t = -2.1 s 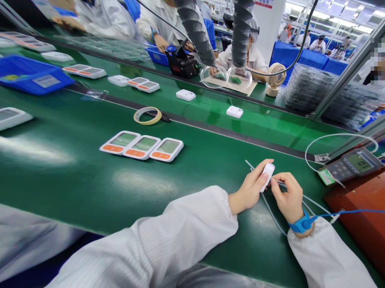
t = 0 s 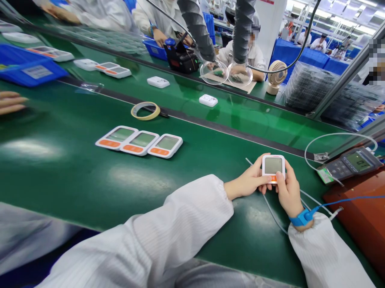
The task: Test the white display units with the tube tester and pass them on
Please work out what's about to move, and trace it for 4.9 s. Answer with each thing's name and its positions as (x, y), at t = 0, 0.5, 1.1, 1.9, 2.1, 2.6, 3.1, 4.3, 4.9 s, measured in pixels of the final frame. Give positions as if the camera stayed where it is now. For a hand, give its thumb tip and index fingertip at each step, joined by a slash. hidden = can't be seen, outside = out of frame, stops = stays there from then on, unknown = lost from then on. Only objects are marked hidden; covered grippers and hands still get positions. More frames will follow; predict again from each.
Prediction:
white display unit with orange buttons: (273, 169) (273, 168) (273, 169) (273, 168) (273, 168) (272, 168) (277, 158) (271, 156) (271, 156)
white display unit with orange buttons: (165, 146) (165, 146) (165, 146) (165, 146) (165, 146) (165, 146) (165, 146) (225, 156) (274, 187)
branched translucent test tubing: (306, 198) (306, 198) (306, 198) (306, 198) (306, 198) (306, 198) (308, 197) (307, 189) (299, 201)
left hand: (275, 178)/(271, 156) (276, 178)/(272, 157) (276, 178)/(273, 158) (276, 179)/(273, 158) (276, 178)/(273, 157) (275, 174)/(272, 159) (272, 174)/(273, 162) (229, 159)/(227, 146) (272, 179)/(285, 175)
right hand: (278, 173)/(280, 159) (277, 173)/(280, 159) (277, 172)/(280, 159) (277, 173)/(279, 159) (277, 173)/(279, 159) (277, 171)/(280, 158) (282, 168)/(286, 157) (326, 176)/(324, 158) (297, 180)/(295, 162)

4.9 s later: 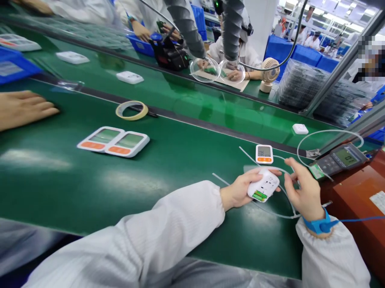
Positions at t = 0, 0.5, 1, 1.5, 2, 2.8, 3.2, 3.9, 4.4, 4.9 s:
white display unit with orange buttons: (263, 185) (259, 183) (259, 189) (254, 184) (254, 184) (254, 184) (255, 184) (256, 184) (253, 169) (268, 171)
branched translucent test tubing: (290, 197) (288, 196) (289, 197) (296, 188) (296, 190) (297, 191) (297, 192) stops
left hand: (263, 177)/(276, 173) (263, 171)/(272, 168) (270, 180)/(271, 175) (262, 166)/(268, 171) (262, 166)/(268, 171) (260, 167)/(267, 172) (260, 165)/(267, 170) (264, 174)/(266, 170) (267, 171)/(255, 154) (272, 182)/(266, 158)
right hand: (288, 177)/(286, 160) (294, 173)/(285, 167) (269, 180)/(265, 179) (264, 183)/(262, 186) (265, 183)/(264, 185) (263, 185)/(261, 189) (264, 185)/(262, 187) (265, 183)/(263, 188) (260, 185)/(267, 173) (274, 175)/(279, 158)

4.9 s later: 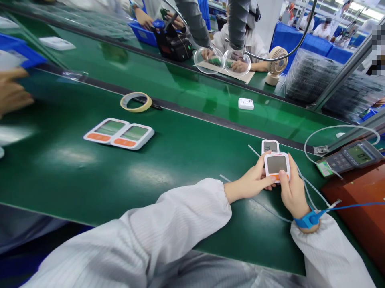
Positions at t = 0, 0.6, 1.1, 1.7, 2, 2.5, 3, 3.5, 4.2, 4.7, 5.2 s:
white display unit with orange buttons: (277, 167) (278, 167) (277, 168) (277, 168) (277, 168) (277, 168) (277, 168) (293, 159) (296, 165) stops
white display unit with orange buttons: (133, 136) (133, 136) (133, 136) (133, 136) (133, 136) (133, 136) (133, 136) (133, 136) (133, 136) (140, 129) (200, 136)
branched translucent test tubing: (307, 192) (307, 192) (307, 192) (307, 192) (307, 192) (307, 192) (307, 192) (307, 192) (292, 188) (301, 191) (306, 191)
left hand: (280, 179)/(272, 154) (280, 180)/(274, 155) (280, 180)/(275, 155) (281, 180)/(275, 156) (281, 180)/(275, 156) (281, 180)/(275, 155) (281, 180)/(276, 156) (278, 189)/(279, 159) (255, 166)/(256, 170) (174, 133)/(156, 122) (205, 140)/(200, 125)
right hand: (282, 172)/(287, 155) (282, 172)/(285, 155) (282, 172)/(285, 155) (282, 171)/(284, 155) (281, 172)/(284, 156) (282, 171)/(284, 156) (281, 172)/(283, 155) (294, 166)/(298, 152) (278, 173)/(276, 169) (259, 184)/(261, 185) (268, 181)/(254, 174)

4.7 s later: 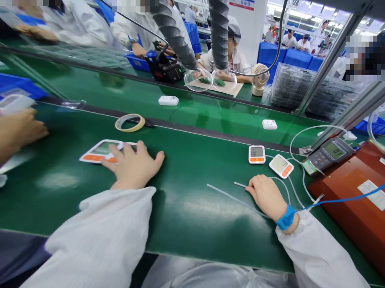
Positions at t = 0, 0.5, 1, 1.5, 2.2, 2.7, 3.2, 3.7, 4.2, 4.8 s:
white display unit with orange buttons: (130, 147) (187, 148) (233, 176) (233, 179) (233, 181) (234, 182) (234, 182) (234, 179) (235, 179) (235, 176)
branched translucent test tubing: (286, 190) (289, 189) (281, 190) (279, 189) (280, 189) stops
left hand: (164, 147)/(147, 139) (194, 152)/(189, 138) (234, 165)/(253, 175) (245, 174)/(259, 169) (247, 173)/(259, 170) (247, 175)/(259, 172) (247, 174)/(259, 172) (248, 176)/(254, 171) (249, 180)/(256, 168) (250, 188)/(250, 164)
right hand: (248, 188)/(250, 189) (256, 184)/(243, 179) (254, 183)/(253, 183) (255, 186)/(253, 188) (252, 185)/(251, 189) (252, 185)/(251, 189) (251, 186)/(250, 190) (252, 186)/(251, 190) (252, 187)/(252, 191) (250, 189)/(250, 194)

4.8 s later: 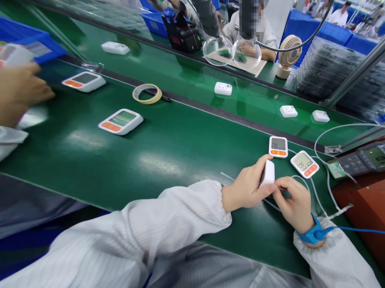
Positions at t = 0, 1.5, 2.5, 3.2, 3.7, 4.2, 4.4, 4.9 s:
white display unit with orange buttons: (267, 174) (277, 167) (276, 167) (276, 167) (276, 167) (276, 167) (268, 171) (259, 162)
branched translucent test tubing: (310, 191) (317, 199) stops
left hand: (277, 187)/(273, 157) (279, 178)/(276, 150) (279, 178)/(278, 152) (280, 178)/(278, 153) (279, 178)/(277, 153) (278, 173)/(278, 154) (271, 161)/(272, 158) (258, 147)/(260, 142)
right hand: (273, 186)/(273, 192) (282, 174)/(284, 156) (282, 175)/(283, 157) (281, 174)/(283, 157) (281, 175)/(283, 157) (281, 175)/(284, 157) (278, 175)/(279, 160) (253, 217)/(245, 206)

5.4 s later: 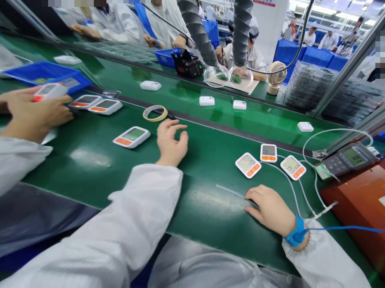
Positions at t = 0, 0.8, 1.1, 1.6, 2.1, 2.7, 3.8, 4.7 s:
white display unit with orange buttons: (132, 137) (204, 150) (240, 176) (254, 181) (255, 181) (258, 184) stops
branched translucent test tubing: (295, 197) (294, 198) (289, 205) (274, 206) stops
left hand: (183, 131)/(183, 128) (210, 157)/(208, 142) (243, 190)/(249, 161) (259, 167)/(272, 172) (261, 168)/(273, 173) (264, 171)/(275, 174) stops
right hand: (246, 209)/(244, 201) (249, 212)/(243, 210) (276, 177)/(271, 170) (271, 182)/(270, 181) (271, 185)/(266, 184) (271, 187)/(270, 190) (272, 188)/(273, 193) (271, 187)/(270, 191)

